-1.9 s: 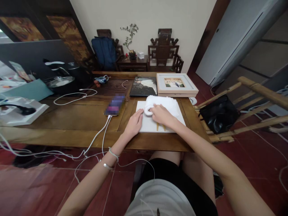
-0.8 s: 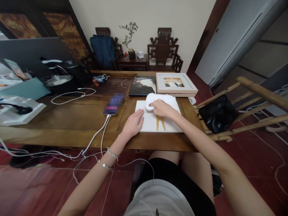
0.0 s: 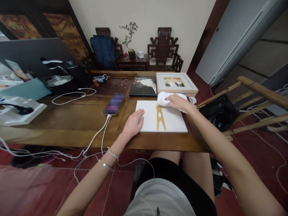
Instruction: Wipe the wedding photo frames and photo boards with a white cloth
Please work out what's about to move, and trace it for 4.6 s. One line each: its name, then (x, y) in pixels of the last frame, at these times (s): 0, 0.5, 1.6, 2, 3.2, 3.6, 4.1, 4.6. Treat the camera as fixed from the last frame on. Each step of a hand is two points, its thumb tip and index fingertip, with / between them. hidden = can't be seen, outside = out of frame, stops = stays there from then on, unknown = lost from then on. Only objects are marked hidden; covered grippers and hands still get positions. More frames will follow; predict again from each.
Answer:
white folded cloth: (173, 101) (186, 130) (187, 130) (182, 119) (181, 126) (169, 101) (169, 131) (164, 105)
right hand: (170, 104)/(166, 106) (190, 144)/(178, 146) (191, 143)/(179, 144) (186, 129)/(176, 129) (188, 136)/(177, 137) (166, 106)/(160, 107) (166, 144)/(156, 143) (163, 110)/(158, 113)

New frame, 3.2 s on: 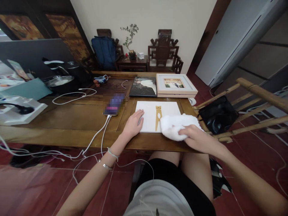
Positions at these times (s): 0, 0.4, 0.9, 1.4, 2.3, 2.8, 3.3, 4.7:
white folded cloth: (180, 127) (169, 102) (169, 131) (164, 106) (166, 133) (160, 104) (160, 112) (163, 123)
right hand: (187, 137)/(177, 138) (165, 106)/(160, 108) (165, 145)/(155, 144) (163, 110)/(158, 114) (162, 147)/(152, 146) (154, 109)/(150, 110) (154, 120)/(150, 121) (162, 133)/(157, 136)

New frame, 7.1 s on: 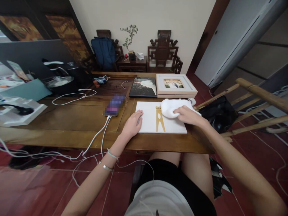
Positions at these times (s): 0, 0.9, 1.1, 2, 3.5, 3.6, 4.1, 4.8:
white folded cloth: (178, 109) (175, 102) (178, 111) (174, 101) (177, 120) (180, 128) (171, 106) (168, 134)
right hand: (181, 116)/(173, 118) (176, 108)/(170, 111) (180, 120)/(171, 120) (175, 105)/(172, 108) (176, 133)/(165, 131) (181, 143)/(168, 143) (168, 115)/(160, 115) (162, 150)/(156, 149)

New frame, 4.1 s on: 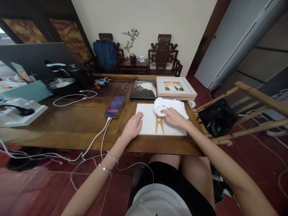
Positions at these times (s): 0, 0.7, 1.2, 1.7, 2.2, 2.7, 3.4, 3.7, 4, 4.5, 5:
white folded cloth: (171, 109) (168, 137) (162, 107) (161, 127) (161, 116) (150, 119) (159, 107) (146, 104) (168, 103) (186, 131) (177, 107)
left hand: (142, 120)/(145, 116) (142, 120)/(145, 116) (142, 120)/(145, 116) (140, 119)/(145, 115) (141, 120)/(145, 116) (125, 110)/(133, 106) (143, 120)/(146, 116) stops
right hand: (168, 117)/(160, 117) (162, 152)/(156, 151) (157, 114)/(150, 114) (151, 140)/(148, 139) (157, 126)/(150, 125) (142, 132)/(140, 131) (155, 114)/(149, 116) (143, 109)/(140, 112) (165, 105)/(162, 108) (193, 146)/(180, 148) (177, 112)/(170, 113)

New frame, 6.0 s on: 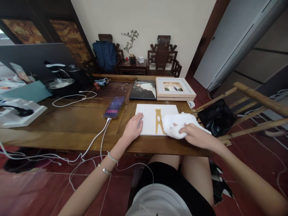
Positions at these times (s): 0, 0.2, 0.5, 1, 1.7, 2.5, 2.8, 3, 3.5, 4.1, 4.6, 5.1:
white folded cloth: (183, 125) (177, 110) (174, 104) (189, 135) (175, 104) (186, 135) (178, 113) (174, 105) (179, 119) (177, 113) (168, 114) (170, 135)
right hand: (188, 135)/(177, 137) (179, 115)/(171, 117) (175, 107)/(168, 108) (195, 148)/(181, 147) (175, 108)/(170, 109) (195, 148)/(184, 151) (181, 120)/(174, 120) (175, 109)/(172, 111) (186, 127)/(177, 127) (181, 119)/(173, 119) (164, 124)/(156, 122) (168, 150)/(158, 152)

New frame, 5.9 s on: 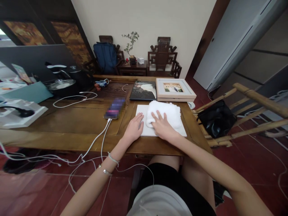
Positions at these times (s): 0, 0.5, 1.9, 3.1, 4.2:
white folded cloth: (164, 115) (166, 132) (164, 111) (187, 132) (164, 128)
left hand: (143, 122)/(145, 116) (143, 122)/(145, 116) (143, 122)/(145, 117) (143, 122)/(146, 117) (139, 117)/(142, 113)
right hand: (156, 126)/(152, 124) (158, 144)/(151, 142) (161, 120)/(155, 121) (191, 147)/(179, 149) (166, 143)/(157, 145)

